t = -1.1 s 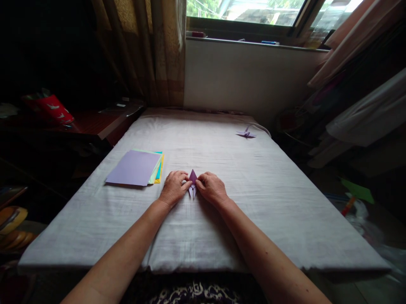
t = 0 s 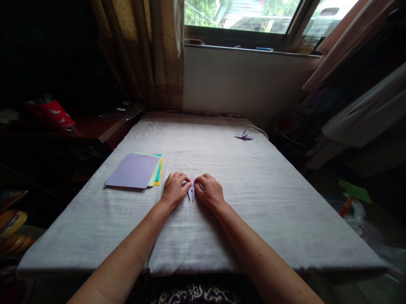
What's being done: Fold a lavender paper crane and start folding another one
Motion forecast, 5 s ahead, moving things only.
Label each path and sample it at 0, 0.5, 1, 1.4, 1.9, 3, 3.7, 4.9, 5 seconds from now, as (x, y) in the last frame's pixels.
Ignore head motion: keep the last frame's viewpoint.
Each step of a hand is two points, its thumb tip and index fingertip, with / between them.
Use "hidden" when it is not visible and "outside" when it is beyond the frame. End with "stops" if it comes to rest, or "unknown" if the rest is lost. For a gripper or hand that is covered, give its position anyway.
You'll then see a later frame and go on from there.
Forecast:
lavender paper crane: (192, 189) (191, 189) (191, 188) (192, 186) (192, 185) (185, 177) (193, 184) (195, 180) (194, 180)

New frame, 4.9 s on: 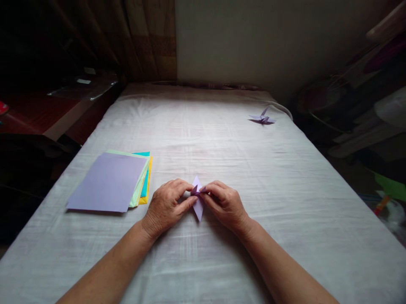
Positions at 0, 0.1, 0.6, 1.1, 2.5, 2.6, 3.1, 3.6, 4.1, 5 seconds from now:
lavender paper crane: (197, 196) (196, 196) (194, 195) (195, 193) (197, 190) stops
left hand: (194, 195)/(194, 194) (193, 195)/(195, 195) (191, 192)/(195, 193) (187, 189)/(191, 189) (197, 195)/(201, 188) (197, 195)/(201, 189) (196, 195)/(202, 191) (196, 195)/(202, 191) (197, 195)/(202, 190) (194, 193)/(199, 189)

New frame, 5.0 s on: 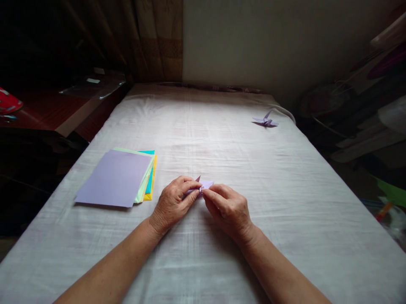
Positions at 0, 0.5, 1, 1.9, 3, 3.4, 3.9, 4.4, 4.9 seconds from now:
lavender paper crane: (201, 187) (197, 190) (197, 190) (198, 194) (198, 196) stops
left hand: (197, 191)/(202, 188) (190, 192)/(194, 179) (195, 197)/(195, 194) (199, 195)/(199, 194) (200, 195)/(198, 195) (200, 195)/(200, 195) (198, 195)/(198, 199) (200, 196)/(201, 192) (199, 196)/(198, 198)
right hand: (208, 196)/(201, 193) (207, 196)/(198, 194) (206, 196)/(198, 194) (205, 197)/(200, 197) (204, 195)/(200, 195) (207, 195)/(202, 197) (204, 197)/(202, 201) (206, 196)/(203, 199) (208, 196)/(206, 202)

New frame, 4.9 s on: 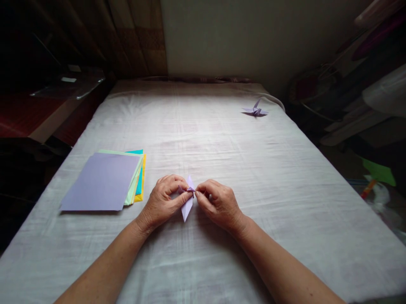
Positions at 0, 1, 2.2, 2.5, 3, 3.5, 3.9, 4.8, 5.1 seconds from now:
lavender paper crane: (190, 194) (190, 197) (190, 190) (189, 190) (186, 189) (188, 191) (194, 186) (186, 180) (187, 180)
left hand: (190, 193)/(190, 194) (192, 192)/(191, 196) (180, 185)/(181, 187) (186, 190)/(187, 182) (183, 186)/(184, 189) (180, 189)/(184, 189) (186, 188)/(181, 187) (179, 184)/(172, 194) (176, 181)/(167, 195)
right hand: (199, 192)/(197, 198) (198, 194)/(197, 200) (199, 189)/(197, 191) (196, 191)/(194, 194) (197, 191)/(197, 195) (196, 192)/(193, 194) (200, 186)/(199, 187) (195, 172)/(201, 180) (202, 173)/(206, 182)

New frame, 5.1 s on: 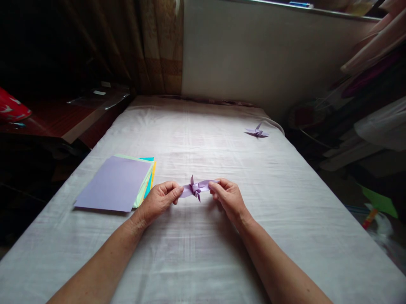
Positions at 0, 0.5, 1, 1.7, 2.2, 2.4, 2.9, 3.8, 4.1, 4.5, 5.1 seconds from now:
lavender paper crane: (195, 188) (194, 187) (194, 191) (189, 185) (191, 186) (191, 186) (195, 180) (214, 157) (215, 158) (216, 159) (242, 132)
left hand: (185, 188)/(175, 200) (182, 183)/(174, 195) (188, 190)/(183, 199) (182, 185)/(176, 197) (180, 183)/(172, 197) (179, 182)/(172, 196) (180, 177)/(180, 188) (187, 162)/(184, 161) (188, 164)/(186, 163) stops
right hand: (209, 183)/(212, 192) (210, 183)/(212, 192) (200, 185)/(201, 176) (206, 181)/(203, 182) (207, 181)/(208, 191) (207, 180)/(208, 189) (211, 174)/(210, 185) (226, 152)/(226, 161) (230, 153)/(231, 157) (219, 161)/(220, 164) (244, 135)/(244, 137)

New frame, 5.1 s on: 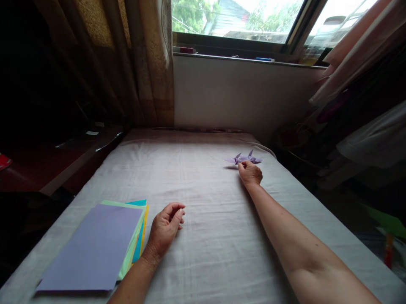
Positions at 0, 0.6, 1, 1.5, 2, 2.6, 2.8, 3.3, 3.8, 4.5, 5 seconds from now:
lavender square paper sheet: (95, 247) (95, 247) (95, 247) (95, 247) (95, 247) (95, 247) (95, 247) (103, 237) (112, 239) (179, 239) (198, 230)
left hand: (185, 211)/(184, 209) (185, 212)/(184, 210) (184, 212)/(184, 210) (185, 213)/(184, 210) (186, 212)/(185, 209) (183, 210)/(187, 208) (186, 223)/(190, 221) (131, 245)/(123, 230) (120, 245)/(125, 242) (186, 256)/(189, 255) (172, 242)/(156, 218)
right hand: (239, 164)/(239, 165) (239, 162)/(240, 164) (240, 161)/(241, 162) (239, 162)/(241, 164) (237, 176)/(235, 176) (223, 204)/(221, 197) (223, 207)/(220, 201) (224, 208)/(221, 203) (224, 215)/(220, 210) (229, 222)/(220, 213) (216, 236)/(211, 230)

